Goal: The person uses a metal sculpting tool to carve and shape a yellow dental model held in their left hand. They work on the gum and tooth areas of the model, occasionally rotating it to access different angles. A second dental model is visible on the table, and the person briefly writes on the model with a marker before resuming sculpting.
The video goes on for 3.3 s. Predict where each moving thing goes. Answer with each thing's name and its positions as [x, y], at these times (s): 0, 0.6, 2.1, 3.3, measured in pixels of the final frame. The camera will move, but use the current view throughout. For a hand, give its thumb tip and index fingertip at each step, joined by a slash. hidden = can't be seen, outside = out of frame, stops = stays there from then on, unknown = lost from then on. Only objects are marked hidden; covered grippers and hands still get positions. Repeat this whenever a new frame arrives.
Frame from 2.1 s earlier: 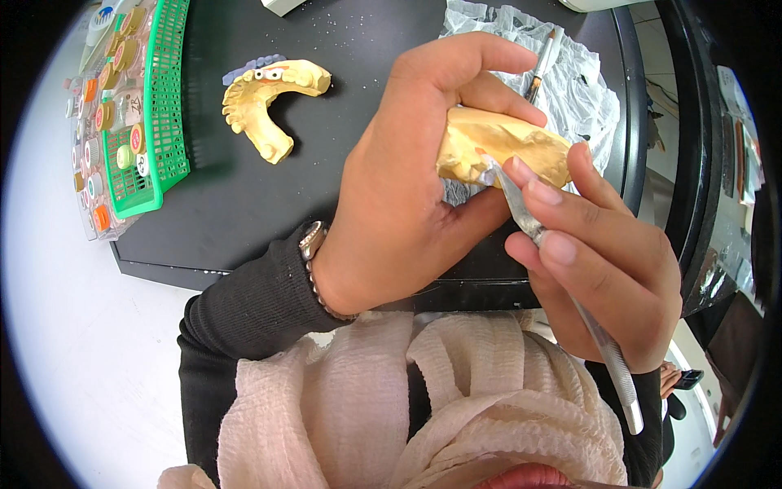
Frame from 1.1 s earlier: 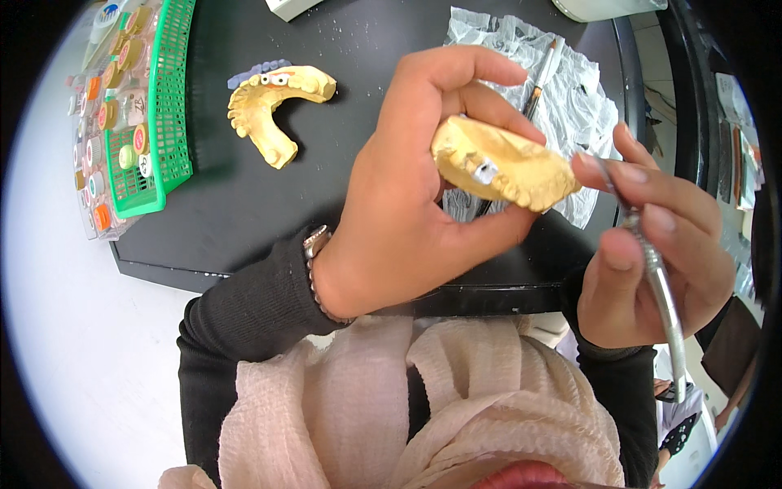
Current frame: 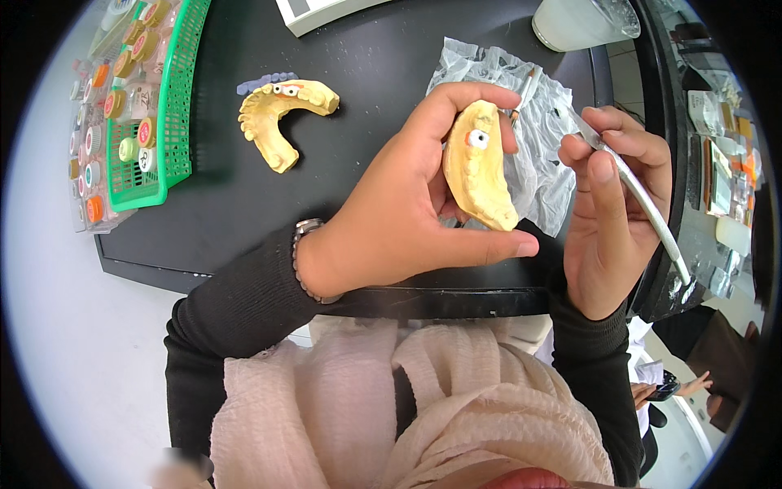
yellow dental model with one white crown: [479, 166] [499, 184] hidden [431, 97]
metal sculpting tool: [637, 192] [642, 227] [504, 271] [567, 234]
left hand: [514, 255]/[512, 94] [513, 278]/[529, 108] [452, 140]/[478, 136] [379, 27]/[478, 15]
right hand: [606, 163]/[609, 131] [608, 207]/[627, 163] [460, 202]/[491, 197] [494, 192]/[547, 168]

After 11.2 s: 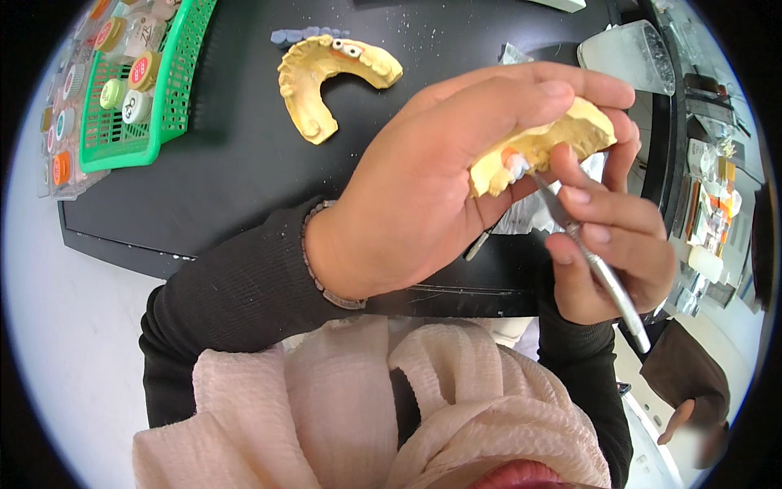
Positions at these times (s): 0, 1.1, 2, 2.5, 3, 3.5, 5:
yellow dental model with one white crown: [541, 142] [533, 134] [528, 130] [532, 134] [527, 130] [539, 147] [518, 137]
metal sculpting tool: [595, 263] [580, 258] [574, 258] [581, 260] [577, 259] [668, 276] [574, 256]
left hand: [567, 65]/[622, 96] [529, 59]/[604, 95] [525, 61]/[601, 91] [534, 65]/[606, 100] [526, 61]/[601, 92] [538, 73]/[619, 110] [523, 75]/[582, 108]
right hand: [536, 244]/[587, 239] [530, 230]/[570, 235] [527, 225]/[567, 234] [528, 228]/[569, 232] [524, 228]/[566, 224] [658, 305]/[677, 275] [523, 225]/[562, 208]

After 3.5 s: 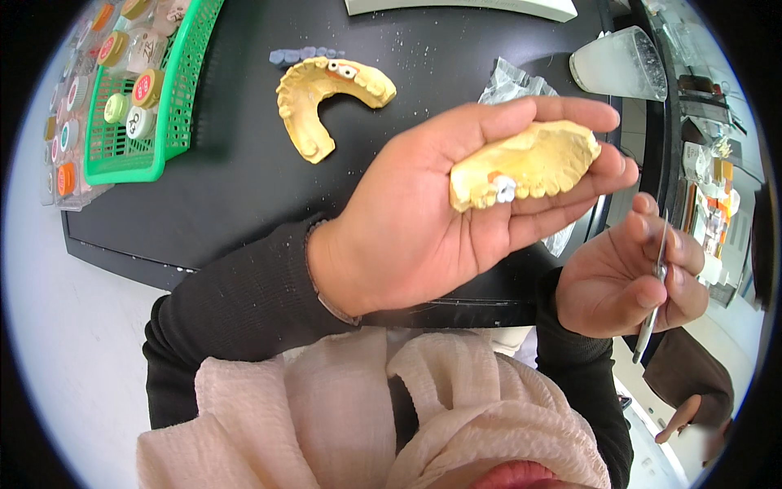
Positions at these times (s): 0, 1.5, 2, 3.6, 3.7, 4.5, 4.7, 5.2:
yellow dental model with one white crown: [525, 164] [507, 154] [507, 153] [502, 149] [502, 149] [501, 150] [501, 151] [530, 191]
metal sculpting tool: [657, 284] [564, 272] [565, 270] [560, 271] [560, 271] [561, 271] [568, 267] [663, 306]
left hand: [523, 92]/[606, 122] [510, 93]/[570, 122] [507, 97]/[568, 124] [500, 92]/[557, 118] [499, 92]/[557, 118] [500, 98]/[554, 120] [499, 97]/[555, 119] [535, 116]/[607, 155]
right hand: [647, 313]/[666, 282] [514, 239]/[548, 222] [513, 240]/[545, 228] [518, 230]/[541, 233] [518, 230]/[541, 233] [517, 231]/[540, 231] [522, 228]/[548, 222] [654, 333]/[671, 321]

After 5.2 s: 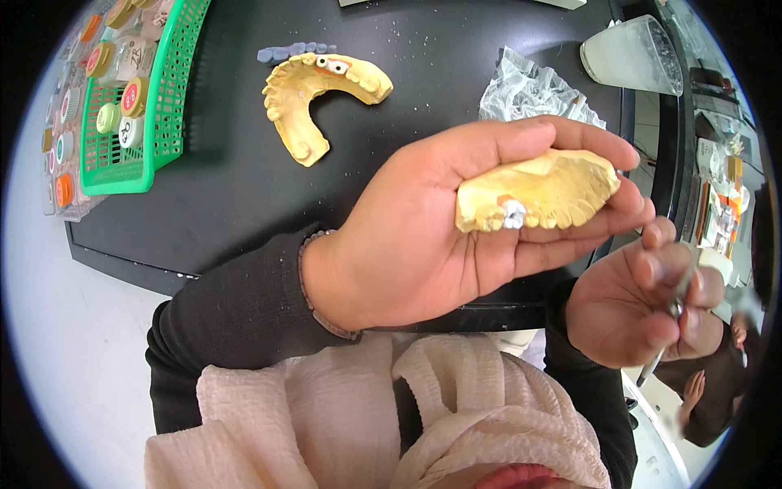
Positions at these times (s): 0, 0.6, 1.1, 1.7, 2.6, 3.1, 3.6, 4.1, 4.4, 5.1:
yellow dental model with one white crown: [538, 192] [564, 326] [506, 466] [232, 456] [217, 333] [206, 215] hidden hidden hidden outside
metal sculpting tool: [674, 312] [653, 153] [298, 1] outside [678, 277] [560, 243] [584, 386] stops
left hand: [542, 110]/[621, 153] [620, 211]/[680, 286] [529, 431]/[655, 458] [202, 464]/[200, 420] [199, 325]/[210, 312] [164, 208]/[205, 170] unknown
right hand: [665, 348]/[682, 337] [695, 268]/[647, 134] [276, 38]/[274, 6] [282, 3]/outside [695, 259]/[699, 250] [582, 208]/[584, 184] [235, 488]/outside unknown

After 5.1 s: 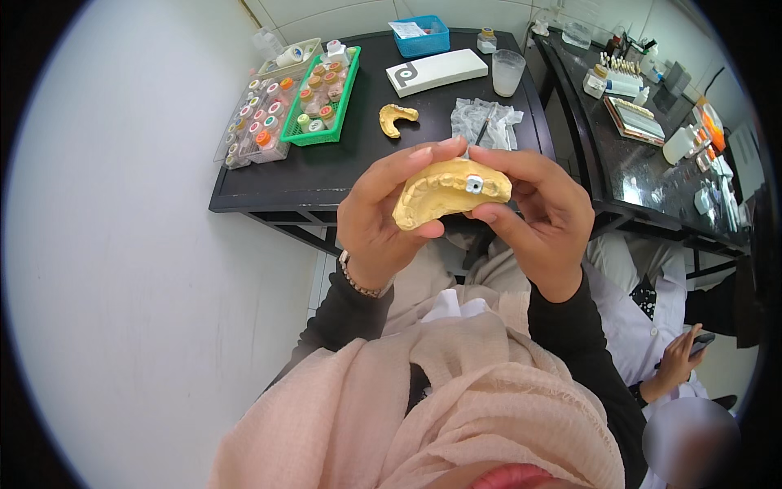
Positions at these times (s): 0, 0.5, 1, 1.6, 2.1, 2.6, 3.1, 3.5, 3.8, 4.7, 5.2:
yellow dental model with one white crown: [450, 191] [488, 197] [471, 188] [481, 170] [465, 183] [463, 98] [444, 86] [445, 94] [449, 99] [455, 104] [453, 107]
metal sculpting tool: [507, 148] [507, 148] [507, 148] [507, 148] [507, 148] [518, 132] [505, 38] [503, 62] [492, 68] [488, 84] [486, 90]
left hand: [446, 251]/[420, 150] [490, 221]/[486, 172] [466, 202]/[464, 174] [471, 186]/[469, 150] [462, 181]/[468, 162] [478, 125]/[457, 75] [461, 107]/[435, 69] [463, 116]/[432, 76] [466, 123]/[439, 80] [470, 136]/[446, 79] [470, 140]/[446, 82]
right hand: [471, 210]/[479, 152] [509, 212]/[508, 164] [488, 202]/[487, 172] [497, 182]/[498, 160] [516, 155]/[512, 139] [535, 153]/[529, 141] [534, 40]/[520, 44] [536, 57]/[519, 61] [511, 69]/[505, 72] [495, 112]/[475, 96] [492, 114]/[475, 98]

